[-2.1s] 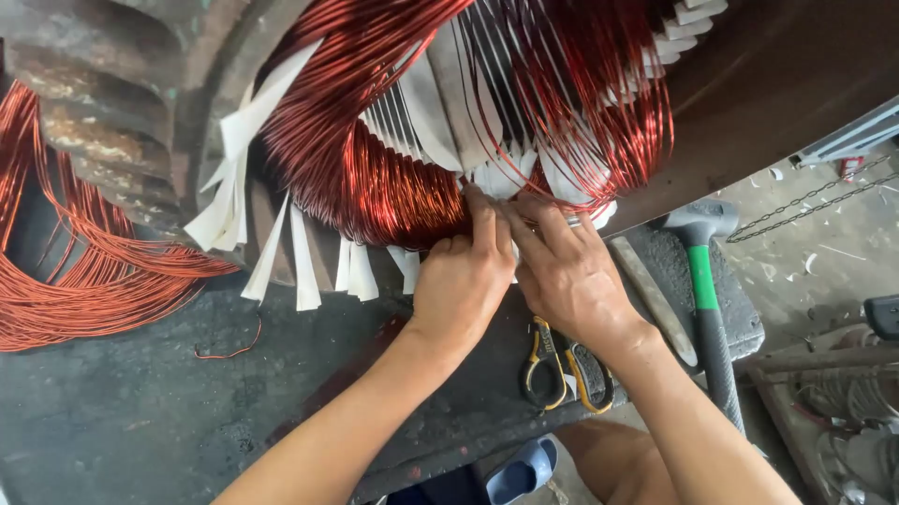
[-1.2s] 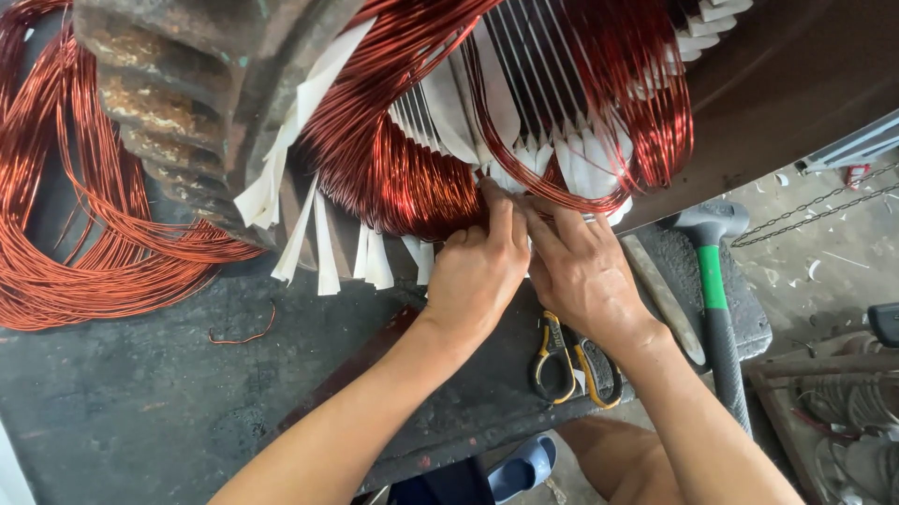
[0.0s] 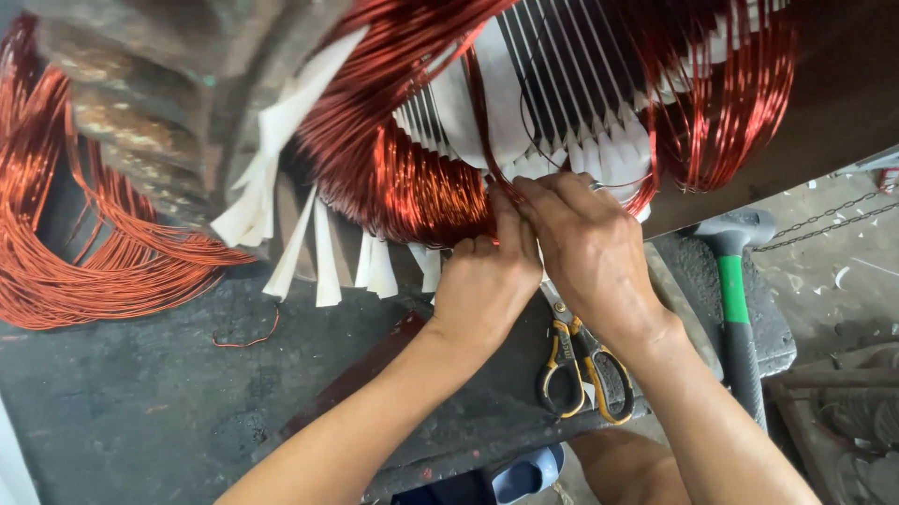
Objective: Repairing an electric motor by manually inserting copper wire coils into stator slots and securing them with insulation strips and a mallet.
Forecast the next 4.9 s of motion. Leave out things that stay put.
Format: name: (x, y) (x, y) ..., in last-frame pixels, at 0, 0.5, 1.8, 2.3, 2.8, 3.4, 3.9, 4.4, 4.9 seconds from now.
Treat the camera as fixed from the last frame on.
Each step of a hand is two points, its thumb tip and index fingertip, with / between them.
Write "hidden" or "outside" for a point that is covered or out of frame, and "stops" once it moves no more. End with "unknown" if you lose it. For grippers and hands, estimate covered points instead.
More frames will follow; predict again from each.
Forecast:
copper wire coil: (618, 161) (588, 177) (596, 178) (600, 156) (651, 150) (610, 168) (612, 172) (597, 178) (594, 176)
left hand: (499, 238)/(509, 214) (497, 240)/(505, 216) (516, 232)/(526, 199) (522, 230)/(522, 214) (520, 223)/(523, 204) (517, 222)/(523, 207) stops
right hand: (534, 206)/(520, 181) (535, 211)/(517, 190) (551, 245)/(537, 212) (568, 238)/(538, 228) (561, 245)/(543, 228) (560, 249)/(539, 226) (561, 253)/(543, 229) (560, 248)/(540, 225) (560, 247)/(540, 221)

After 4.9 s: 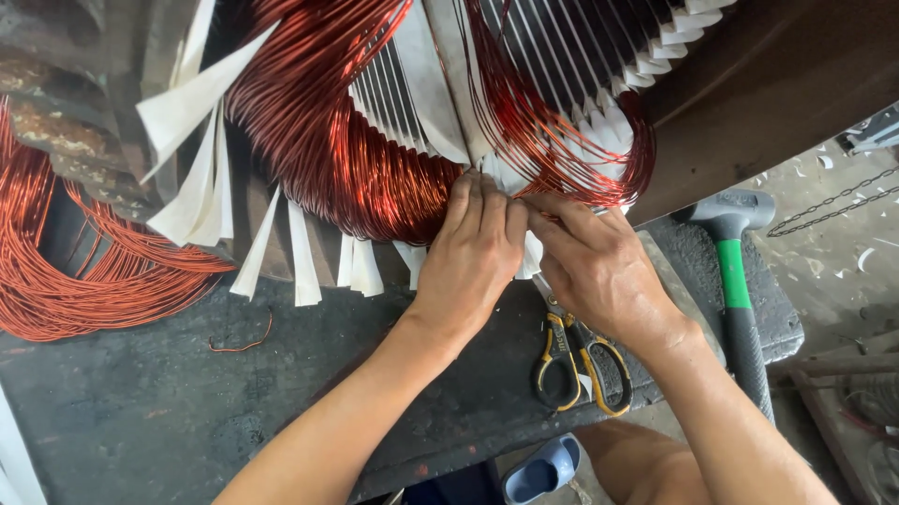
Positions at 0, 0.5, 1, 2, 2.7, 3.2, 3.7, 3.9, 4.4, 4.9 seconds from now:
copper wire coil: (569, 166) (564, 175) (573, 182) (588, 158) (583, 162) (582, 166) (572, 172) (569, 170) (575, 166) (579, 168)
right hand: (538, 239)/(517, 213) (537, 237)/(515, 209) (538, 239)/(518, 212) (542, 240)/(517, 217) (544, 241)/(518, 216) (546, 242)/(519, 217) (543, 242)/(518, 218) (560, 256)/(527, 239) (527, 203)/(517, 172) (521, 210)/(519, 210)

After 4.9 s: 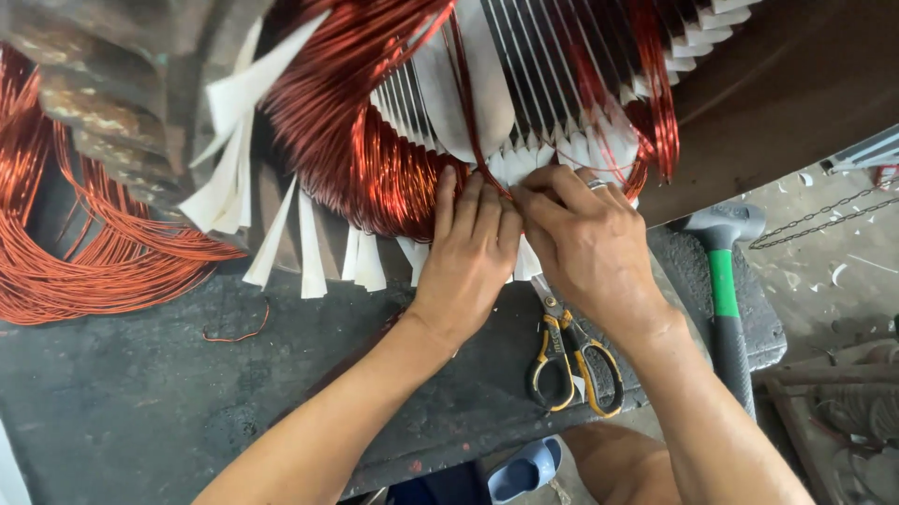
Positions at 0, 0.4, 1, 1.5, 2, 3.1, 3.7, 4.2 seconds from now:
left hand: (498, 218)/(504, 205) (490, 211)/(499, 186) (502, 204)/(499, 186) (500, 202)/(497, 181) (500, 201)/(498, 180) stops
right hand: (524, 207)/(521, 207) (525, 213)/(516, 204) (546, 217)/(523, 207) (556, 215)/(525, 200) (552, 215)/(524, 200) (548, 210)/(518, 196) (528, 204)/(517, 199) (528, 208)/(519, 199)

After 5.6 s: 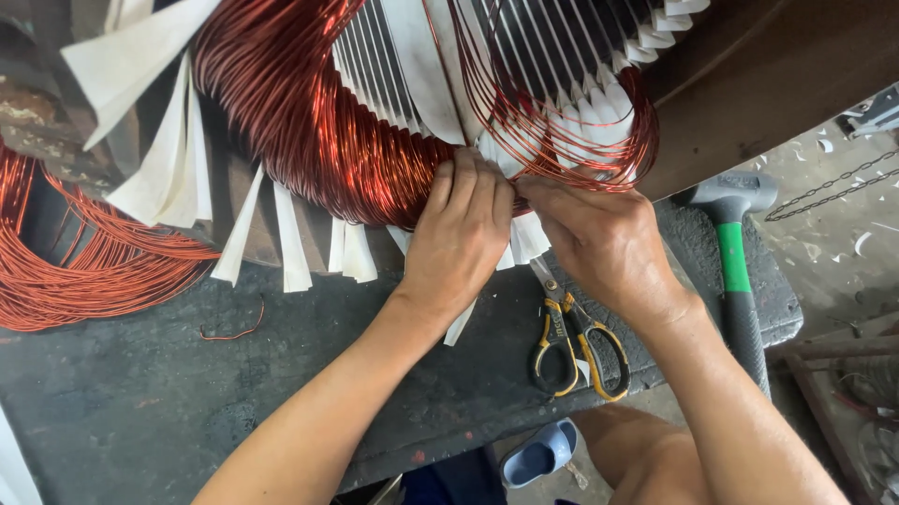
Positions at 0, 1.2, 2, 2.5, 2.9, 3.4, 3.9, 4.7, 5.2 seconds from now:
copper wire coil: (569, 154) (567, 162) (542, 160) (534, 148) (540, 153) (549, 170) (567, 149) (582, 155) (587, 150)
left hand: (494, 190)/(490, 169) (498, 195)/(493, 174) (494, 199)/(494, 194) (497, 198)/(495, 184) (494, 201)/(496, 185) (495, 203)/(495, 196) (495, 204)/(495, 186) (486, 208)/(491, 195) (489, 199)/(497, 180)
right hand: (531, 195)/(516, 191) (534, 199)/(515, 190) (524, 184)/(515, 156) (505, 148)/(486, 119) (458, 97)/(432, 73) (557, 131)/(547, 110) (503, 183)/(503, 168) (511, 190)/(504, 177) (508, 180)/(508, 183)

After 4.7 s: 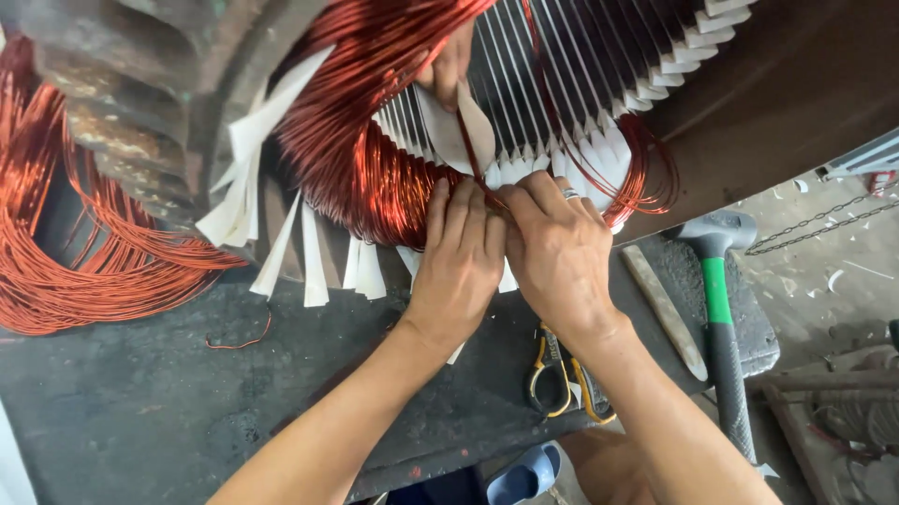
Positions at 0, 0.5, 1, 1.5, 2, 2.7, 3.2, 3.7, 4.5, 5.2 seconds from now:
copper wire coil: (576, 182) (581, 178) (579, 179) (583, 182) (584, 173) (585, 173) (584, 174) (585, 176) (593, 177) (593, 179)
left hand: (486, 226)/(491, 214) (490, 217)/(498, 200) (489, 219)/(496, 204) (483, 216)/(495, 208) (482, 213)/(503, 182) (483, 213)/(505, 180) (486, 213)/(505, 183) stops
right hand: (509, 211)/(504, 198) (507, 201)/(507, 204) (500, 199)/(502, 207) (510, 211)/(501, 207) (516, 198)/(513, 207) (513, 205)/(510, 213) (514, 208)/(512, 216) (515, 207)/(510, 209) (516, 214)/(513, 217) (515, 217)/(512, 217)

